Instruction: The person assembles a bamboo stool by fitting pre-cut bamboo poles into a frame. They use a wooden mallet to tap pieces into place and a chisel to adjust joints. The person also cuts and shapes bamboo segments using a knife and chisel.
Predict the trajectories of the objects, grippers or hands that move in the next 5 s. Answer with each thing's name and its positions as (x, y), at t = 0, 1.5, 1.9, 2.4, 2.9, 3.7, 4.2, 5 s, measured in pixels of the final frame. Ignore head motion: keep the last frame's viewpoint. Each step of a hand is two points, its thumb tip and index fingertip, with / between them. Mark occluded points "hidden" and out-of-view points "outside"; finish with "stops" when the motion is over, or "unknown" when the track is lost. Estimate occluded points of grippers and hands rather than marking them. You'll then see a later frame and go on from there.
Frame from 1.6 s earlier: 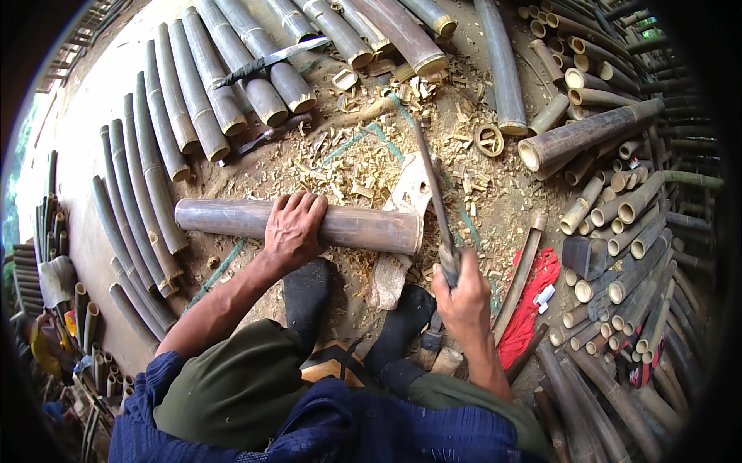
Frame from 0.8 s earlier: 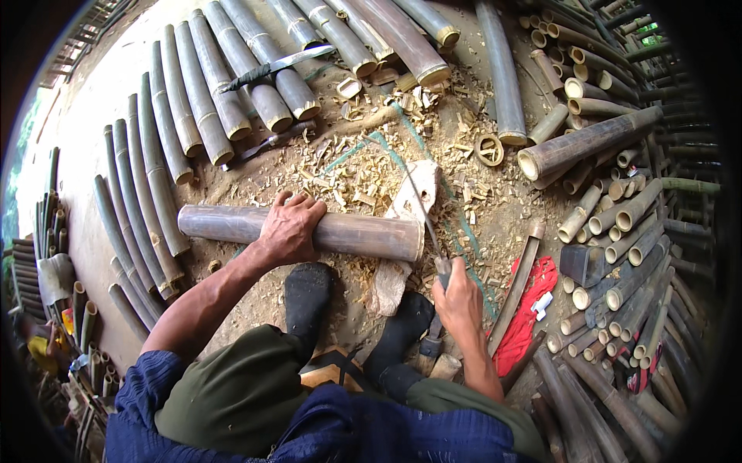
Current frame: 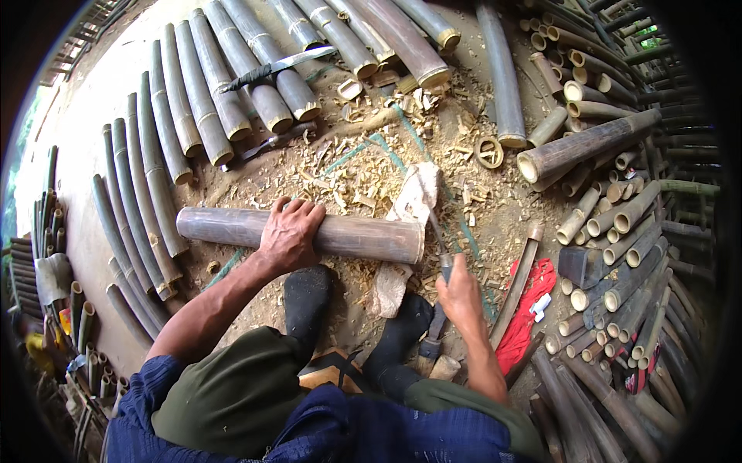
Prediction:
long machete with dark handle: (436, 231) (457, 247) (443, 221) (452, 243) (430, 233) (453, 242) (433, 227) (448, 232)

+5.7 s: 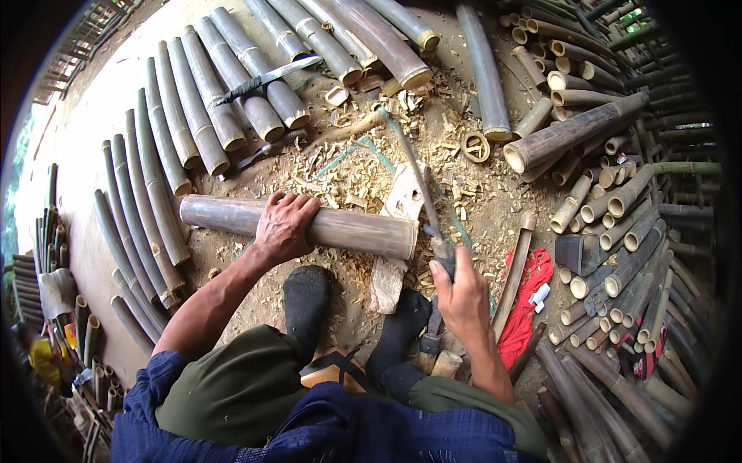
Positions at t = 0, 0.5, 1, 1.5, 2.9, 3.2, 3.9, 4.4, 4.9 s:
long machete with dark handle: (428, 207) (440, 199) (463, 224) (440, 235) (432, 224) (447, 236) (429, 213) (446, 212) (470, 227)

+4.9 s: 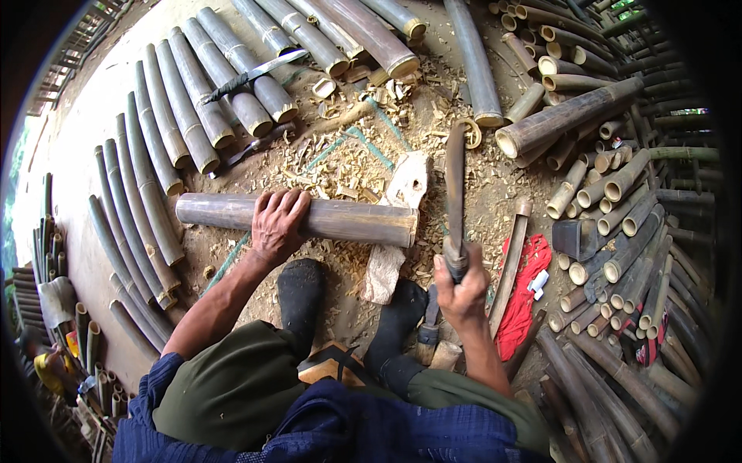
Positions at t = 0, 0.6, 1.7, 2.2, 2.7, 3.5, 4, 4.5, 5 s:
thick dark bamboo segment: (298, 216) (309, 216) (349, 262) (355, 256) (352, 237) (297, 188) (357, 223) (393, 243) (408, 254)
long machete with dark handle: (456, 208) (421, 218) (449, 205) (410, 222) (528, 271) (523, 299) stops
notched wooden support block: (394, 227) (394, 227) (394, 227) (394, 227) (394, 227) (395, 225) (417, 191) (403, 181) (403, 181)
left hand: (309, 225)/(308, 194) (301, 226)/(307, 192) (327, 275)/(309, 245) (331, 273)/(312, 243) (330, 262)/(315, 223) (330, 182)/(331, 168) (365, 247)/(361, 218) (382, 279)/(366, 249) (383, 316)/(377, 279)
right hand: (432, 252)/(445, 250) (426, 251)/(439, 249) (442, 248)/(452, 251) (442, 235)/(452, 236) (517, 292)/(522, 300) (366, 268)/(416, 231) (446, 224)/(455, 184) (407, 228)/(444, 212) (390, 268)/(416, 244)

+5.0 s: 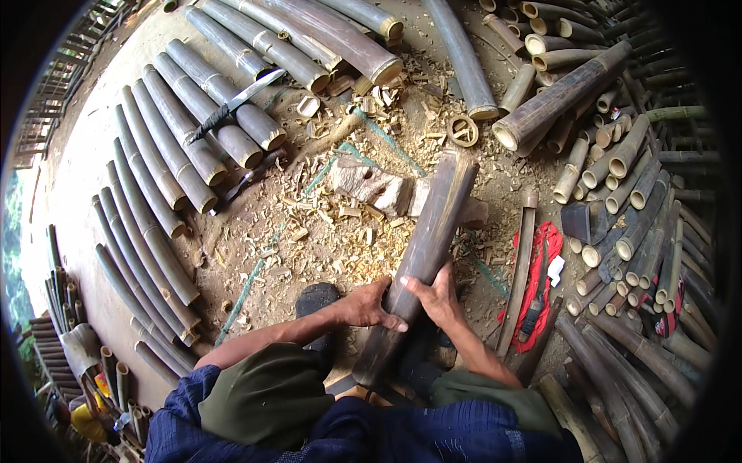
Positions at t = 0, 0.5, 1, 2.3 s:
thick dark bamboo segment: (420, 270) (402, 294) (396, 295) (406, 347)
notched wooden support block: (406, 196) (412, 193) (407, 184) (429, 282)
left hand: (403, 326)/(393, 288) (366, 197)/(377, 154) (358, 186)/(367, 144) (145, 297)/(153, 294)
right hand: (404, 280)/(428, 250) (392, 287)/(413, 248) (385, 283)/(410, 246) (504, 414)/(492, 416)

